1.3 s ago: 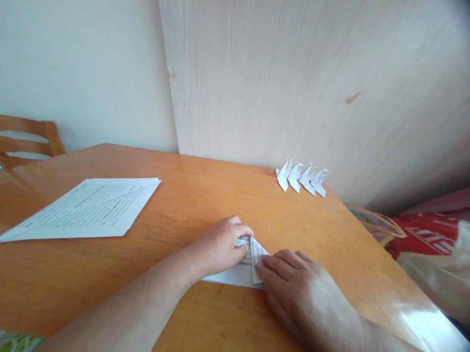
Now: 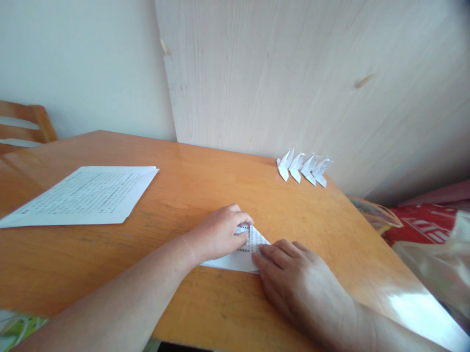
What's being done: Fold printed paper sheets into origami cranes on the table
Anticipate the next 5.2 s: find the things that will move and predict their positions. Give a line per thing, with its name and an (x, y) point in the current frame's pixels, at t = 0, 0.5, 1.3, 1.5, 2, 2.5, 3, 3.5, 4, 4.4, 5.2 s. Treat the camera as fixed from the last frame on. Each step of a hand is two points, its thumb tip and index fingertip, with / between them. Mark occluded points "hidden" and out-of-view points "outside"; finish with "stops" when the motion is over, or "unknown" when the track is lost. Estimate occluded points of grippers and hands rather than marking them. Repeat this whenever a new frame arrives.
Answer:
left hand: (243, 234)/(253, 229) (242, 233)/(251, 222) (243, 233)/(257, 228) (243, 233)/(256, 230) (241, 233)/(256, 225) (243, 233)/(251, 238) (258, 232)/(251, 234) (256, 234)/(255, 232) (251, 231)/(256, 231) (246, 239)/(258, 229) (257, 248)/(256, 230)
right hand: (264, 273)/(260, 270) (265, 273)/(260, 270) (266, 273)/(261, 271) (265, 273)/(262, 272) (264, 273)/(261, 271) (263, 274)/(260, 270) (264, 275)/(261, 270) (263, 273)/(262, 270) (257, 286)/(257, 266) (251, 301)/(257, 270) (247, 315)/(254, 264)

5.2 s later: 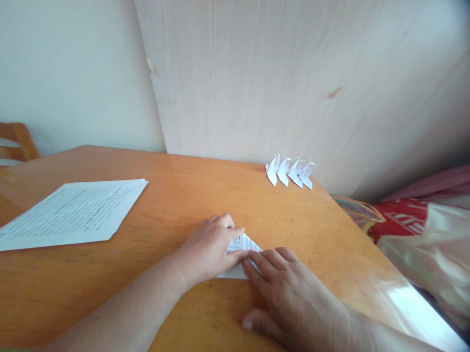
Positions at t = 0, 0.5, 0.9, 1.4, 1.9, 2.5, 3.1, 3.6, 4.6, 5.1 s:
left hand: (248, 254)/(247, 236) (246, 256)/(246, 237) (246, 255)/(246, 237) (247, 254)/(244, 241) (247, 254)/(240, 244) (247, 253)/(241, 235) (248, 254)/(240, 243) (248, 254)/(239, 243) (247, 254)/(244, 238) (247, 255)/(244, 234)
right hand: (240, 324)/(246, 271) (269, 238)/(265, 248) (263, 252)/(264, 258) (275, 260)/(276, 267) (256, 249)/(255, 251) (252, 247)/(245, 239) (252, 246)/(249, 248) (256, 251)/(252, 253) (279, 272)/(272, 274) unknown

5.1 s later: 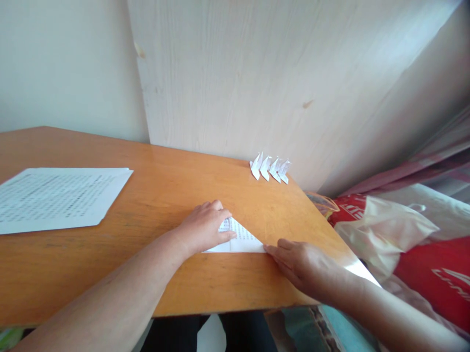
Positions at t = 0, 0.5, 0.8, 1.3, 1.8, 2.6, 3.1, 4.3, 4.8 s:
partly folded printed paper sheet: (234, 239) (234, 239) (233, 239) (234, 239) (234, 239) (231, 239) (228, 238) (216, 238) (229, 202)
left hand: (235, 236)/(232, 220) (234, 236)/(231, 220) (234, 235)/(232, 221) (234, 236)/(232, 221) (235, 236)/(229, 222) (233, 236)/(229, 215) (229, 233)/(231, 217) (212, 215)/(211, 210) (217, 192)/(214, 190)

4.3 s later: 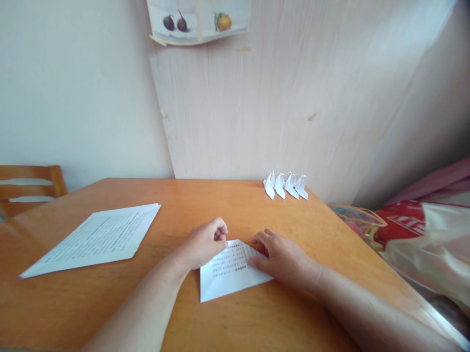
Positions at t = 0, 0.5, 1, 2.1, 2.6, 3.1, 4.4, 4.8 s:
partly folded printed paper sheet: (231, 268) (239, 229) (242, 215) (235, 247) (239, 255) (243, 258) (242, 255) (240, 253)
left hand: (226, 243)/(225, 238) (226, 221)/(223, 219) (250, 233)/(250, 228) (235, 237)/(230, 216) (225, 253)/(227, 256) (229, 270)/(229, 259) (233, 276)/(229, 257) (232, 274)/(228, 258)
right hand: (254, 260)/(256, 252) (260, 237)/(262, 242) (250, 249)/(249, 248) (263, 246)/(257, 247) (258, 268)/(263, 272) (273, 271)/(258, 268) (258, 242)/(259, 249) (255, 241)/(258, 245)

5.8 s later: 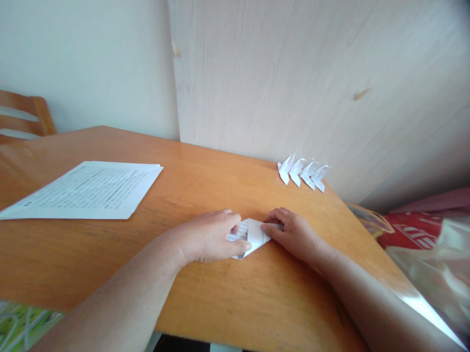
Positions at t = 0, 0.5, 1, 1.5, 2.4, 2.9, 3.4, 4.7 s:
left hand: (248, 247)/(235, 237) (248, 255)/(236, 236) (247, 257)/(242, 231) (249, 247)/(253, 228) (248, 252)/(252, 227) (247, 252)/(256, 232) (251, 253)/(254, 236) (249, 251)/(258, 227)

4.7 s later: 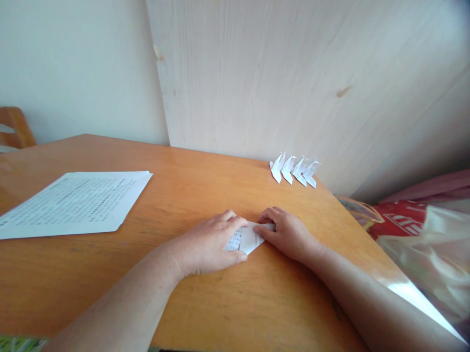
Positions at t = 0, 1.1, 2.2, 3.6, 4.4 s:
left hand: (244, 254)/(252, 228) (242, 256)/(255, 236) (239, 255)/(252, 235) (246, 254)/(253, 235) (241, 256)/(256, 241)
right hand: (259, 228)/(262, 227) (262, 228)/(262, 226) (273, 224)/(276, 231) stops

